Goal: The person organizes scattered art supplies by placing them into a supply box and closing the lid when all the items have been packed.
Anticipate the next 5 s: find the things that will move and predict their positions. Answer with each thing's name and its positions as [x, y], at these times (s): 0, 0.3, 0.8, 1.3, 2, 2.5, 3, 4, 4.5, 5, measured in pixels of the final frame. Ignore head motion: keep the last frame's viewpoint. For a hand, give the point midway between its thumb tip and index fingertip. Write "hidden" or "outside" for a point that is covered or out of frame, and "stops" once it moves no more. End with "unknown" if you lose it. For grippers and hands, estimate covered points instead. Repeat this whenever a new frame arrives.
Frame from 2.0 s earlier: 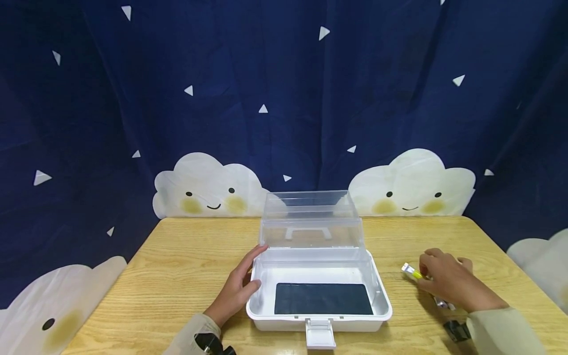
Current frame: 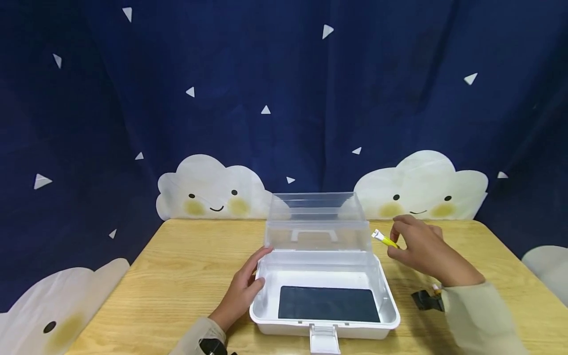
yellow paint tube: [388, 242] [379, 236] [364, 233] [358, 237] [352, 245] [350, 249] [351, 250] [351, 252] stops
right hand: [394, 248] [386, 241] [373, 239] [366, 243] [360, 251] stops

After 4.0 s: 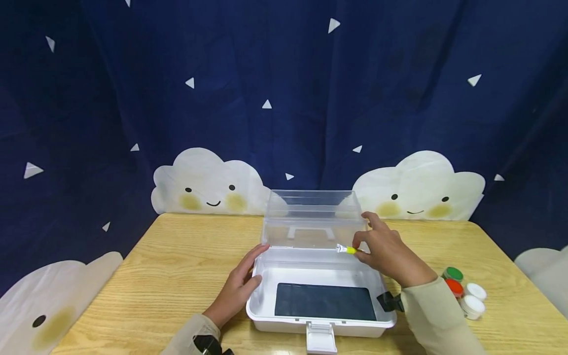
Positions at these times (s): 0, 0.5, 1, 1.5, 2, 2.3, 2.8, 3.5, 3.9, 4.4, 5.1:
right hand: [355, 253] [357, 254] [359, 254] [360, 254] [361, 253] [362, 253] [362, 252] [362, 250] [364, 250] [369, 251] [378, 253]

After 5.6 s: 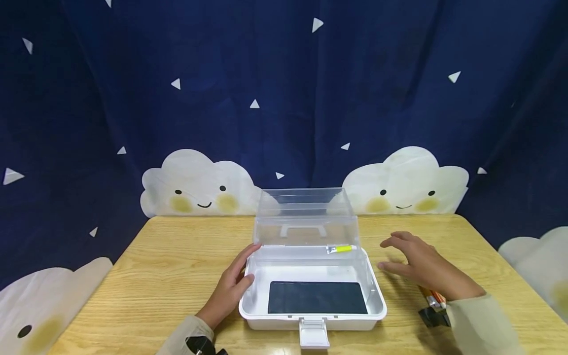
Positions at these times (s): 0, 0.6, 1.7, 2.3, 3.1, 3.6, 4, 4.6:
orange paint tube: [427, 295] [427, 295] [427, 295] [422, 284] [419, 279] [415, 272] [411, 265] [407, 261]
right hand: [380, 257] [400, 261] [422, 275] [422, 281] [421, 281] [418, 275] [414, 270] [410, 264]

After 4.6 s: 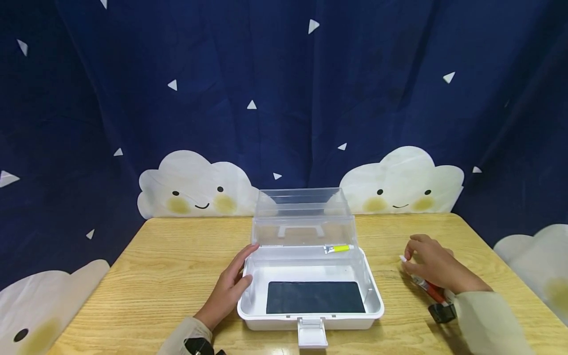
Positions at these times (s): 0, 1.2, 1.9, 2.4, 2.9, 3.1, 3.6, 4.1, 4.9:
orange paint tube: [404, 259] [397, 253] [385, 250] [372, 234] [365, 228] [364, 229] [361, 229] [354, 230] [346, 235]
right hand: [406, 263] [400, 257] [388, 254] [376, 237] [369, 232] [369, 234] [365, 233] [358, 235] [350, 241]

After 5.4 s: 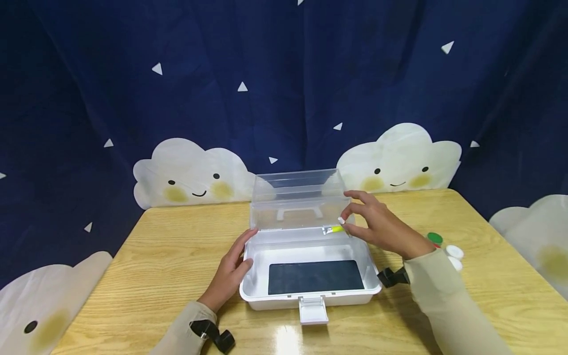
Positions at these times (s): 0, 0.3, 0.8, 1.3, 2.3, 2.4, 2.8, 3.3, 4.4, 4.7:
orange paint tube: [342, 221] [341, 223] [337, 226] [337, 229] [334, 232] [334, 232] [334, 233] hidden [335, 237] [337, 238]

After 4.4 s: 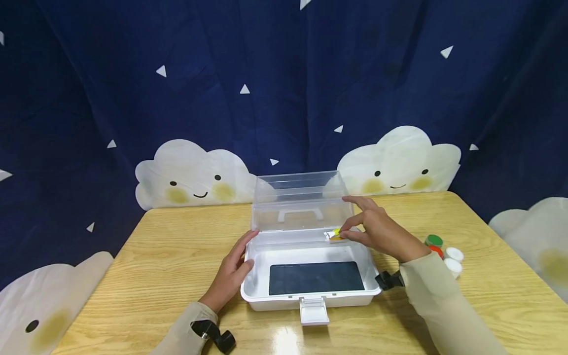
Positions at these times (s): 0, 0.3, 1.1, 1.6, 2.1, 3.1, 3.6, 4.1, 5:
right hand: [344, 236] [348, 238] [364, 238] [375, 238] [388, 244] [413, 258] [425, 263] [433, 266] [434, 270]

